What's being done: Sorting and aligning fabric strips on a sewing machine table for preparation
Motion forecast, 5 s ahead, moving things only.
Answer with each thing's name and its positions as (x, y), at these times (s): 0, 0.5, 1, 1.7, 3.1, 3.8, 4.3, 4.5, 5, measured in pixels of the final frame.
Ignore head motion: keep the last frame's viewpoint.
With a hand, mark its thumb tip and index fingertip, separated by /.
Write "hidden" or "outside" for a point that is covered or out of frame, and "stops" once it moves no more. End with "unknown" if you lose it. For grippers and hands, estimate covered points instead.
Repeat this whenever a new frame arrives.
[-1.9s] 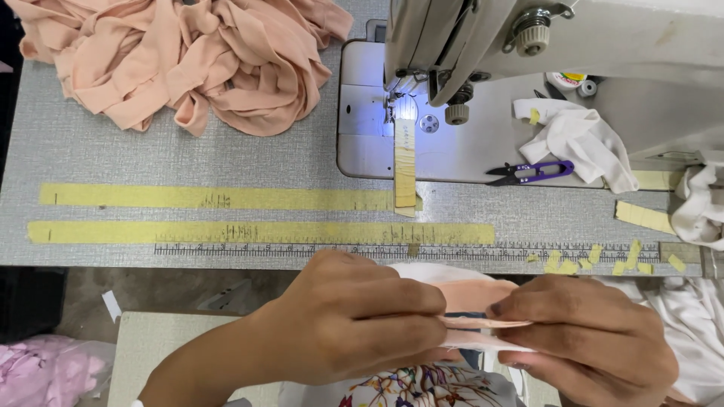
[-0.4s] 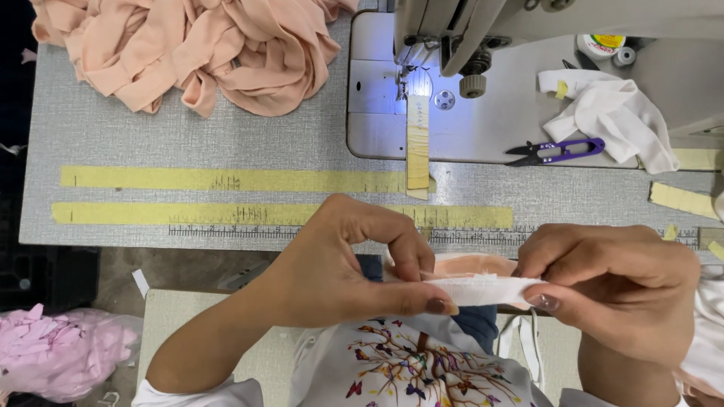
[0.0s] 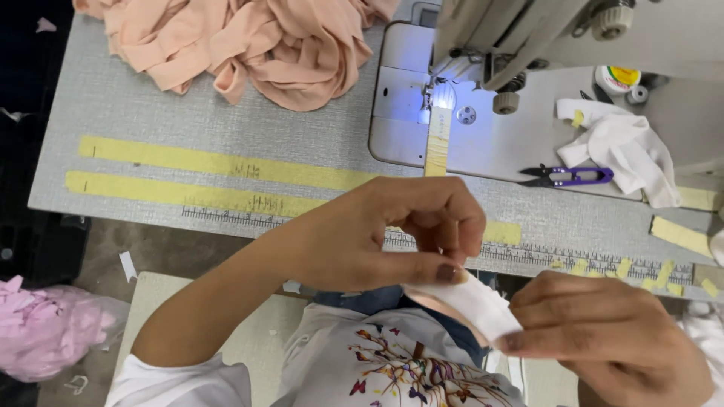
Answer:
peach and white fabric loop: (473, 308) (466, 315) (387, 187) (411, 114) (409, 99) (416, 113) (407, 127) (376, 136) (424, 152)
left hand: (464, 274)/(465, 256) (452, 287)/(461, 266) (388, 136)/(401, 114) (441, 62)/(444, 31) unknown
right hand: (553, 345)/(501, 349) (540, 382)/(526, 351) (407, 268)/(405, 262) (425, 163)/(416, 153) (429, 139)/(419, 139) (439, 138)/(425, 129) (449, 135)/(436, 131) (446, 133)/(432, 128) (455, 133)/(431, 130)

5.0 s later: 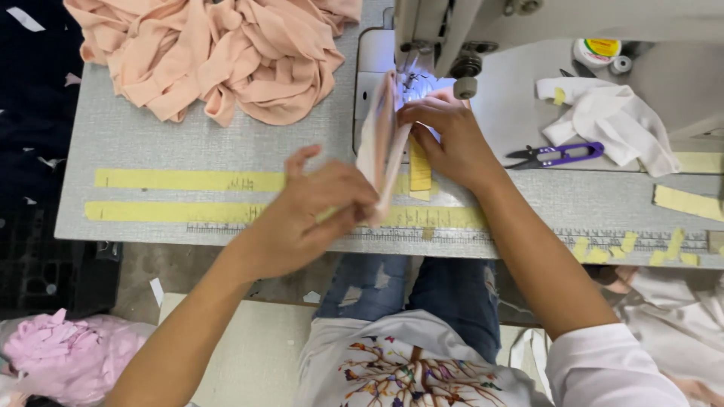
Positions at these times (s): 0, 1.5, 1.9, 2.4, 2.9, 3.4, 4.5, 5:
peach and white fabric loop: (385, 147) (343, 191) (335, 167) (333, 170) (361, 186) (382, 166) (369, 130) (363, 147)
left hand: (359, 207)/(371, 213) (328, 256)/(318, 262) (311, 242)/(312, 249) (297, 240)/(308, 246) (363, 291)/(368, 301) (398, 243)/(399, 214) (402, 189)/(404, 147) (346, 226)/(350, 251)
right hand: (421, 127)/(397, 128) (409, 150)/(400, 150) (372, 167)/(370, 172) (382, 165)/(382, 178) (385, 194)/(381, 198) (384, 276)/(387, 269) (403, 232)/(394, 223) (403, 183)/(389, 173)

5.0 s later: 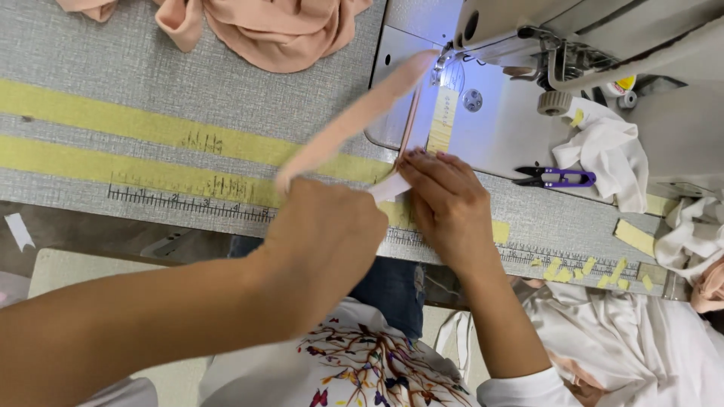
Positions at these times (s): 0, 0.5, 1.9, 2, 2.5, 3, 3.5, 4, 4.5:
peach and white fabric loop: (373, 124) (361, 146) (344, 111) (343, 110) (398, 179) (352, 157) (350, 128) (355, 124) (357, 128)
left hand: (336, 219)/(338, 249) (264, 237)/(311, 188) (246, 146)/(262, 151) (246, 156)/(264, 146) (366, 300)/(363, 316) (280, 243)/(308, 228) (294, 186)/(278, 182) (259, 179)/(305, 175) (254, 183)/(318, 175)
right hand: (411, 178)/(398, 164) (421, 134)/(411, 121) (420, 124)/(411, 113) (422, 125)/(412, 112) (425, 175)/(417, 162) (396, 169)/(395, 167) (404, 163)/(396, 161) stops

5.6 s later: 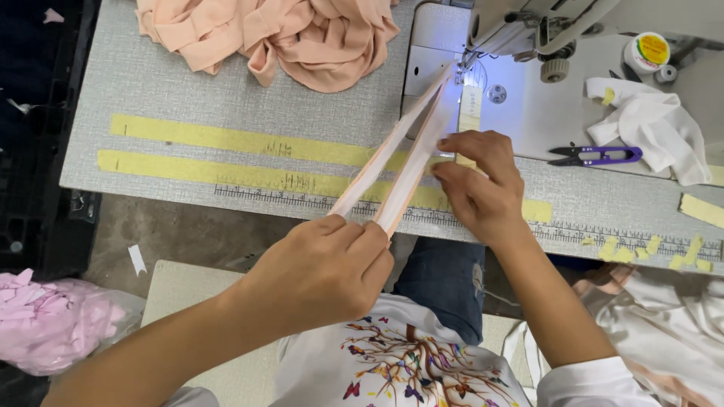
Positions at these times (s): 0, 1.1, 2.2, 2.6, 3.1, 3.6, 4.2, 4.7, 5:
peach and white fabric loop: (398, 156) (415, 164) (421, 143) (417, 146) (424, 152) (424, 157) (381, 128) (384, 137) (388, 146)
left hand: (375, 236)/(367, 257) (406, 261)/(396, 282) (410, 217)/(437, 196) (394, 230)/(407, 198) (403, 273)/(386, 299) (399, 273)/(408, 295) (287, 196)/(327, 178) (348, 192)/(341, 194) (364, 217)/(354, 228)
right hand: (441, 168)/(433, 170) (434, 178)/(447, 187) (421, 262)/(418, 266) (421, 241)/(417, 242) (435, 187)/(424, 182) (458, 144)/(435, 135) (445, 111)/(433, 102) stops

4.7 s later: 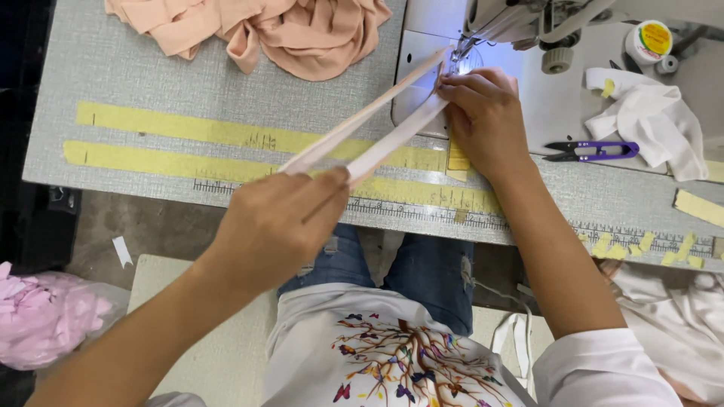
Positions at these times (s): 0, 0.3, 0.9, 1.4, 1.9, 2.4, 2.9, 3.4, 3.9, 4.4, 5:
peach and white fabric loop: (382, 127) (388, 137) (400, 145) (391, 148) (403, 151) (431, 144) (429, 132) (426, 119) (420, 127) (416, 140) (423, 146)
left hand: (346, 186)/(339, 189) (363, 213)/(353, 225) (380, 239)/(380, 243) (350, 214)/(359, 217) (381, 233)/(381, 246) (426, 251)/(434, 241) (408, 219)/(436, 182) (413, 195)/(436, 162) (370, 234)/(370, 253) (370, 243)/(377, 261) (412, 254)/(408, 275)
right hand: (446, 96)/(433, 90) (447, 95)/(434, 88) (435, 145)/(425, 150) (421, 145)/(419, 151) (428, 149)/(425, 160) (439, 246)/(438, 241) (424, 247)/(418, 244) (426, 219)/(420, 221) (435, 166)/(427, 166) (452, 125)/(434, 115) (425, 213)/(413, 208)

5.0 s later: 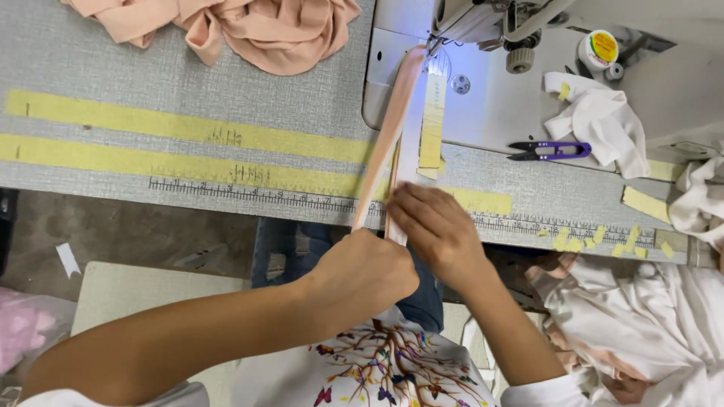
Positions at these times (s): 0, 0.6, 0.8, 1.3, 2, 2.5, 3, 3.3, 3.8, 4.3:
peach and white fabric loop: (394, 145) (413, 122) (414, 123) (411, 127) (409, 130) (409, 116) (405, 87) (376, 87) (343, 56) (334, 45)
left hand: (384, 254)/(381, 275) (397, 140)/(392, 127) (410, 138)/(401, 136) (405, 144)/(400, 137) (414, 150)/(412, 137) (413, 124)/(413, 108) (402, 101)/(389, 79) (387, 161)/(362, 137) (397, 93)/(393, 77) (420, 28)/(407, 22)
right hand: (397, 212)/(385, 207) (402, 223)/(396, 211) (405, 223)/(397, 213) (404, 227)/(396, 215) (398, 230)/(391, 217) (404, 211)/(401, 191) (414, 154)/(400, 140) (418, 126)/(403, 108) (431, 106)/(408, 82) (483, 127)/(466, 107)

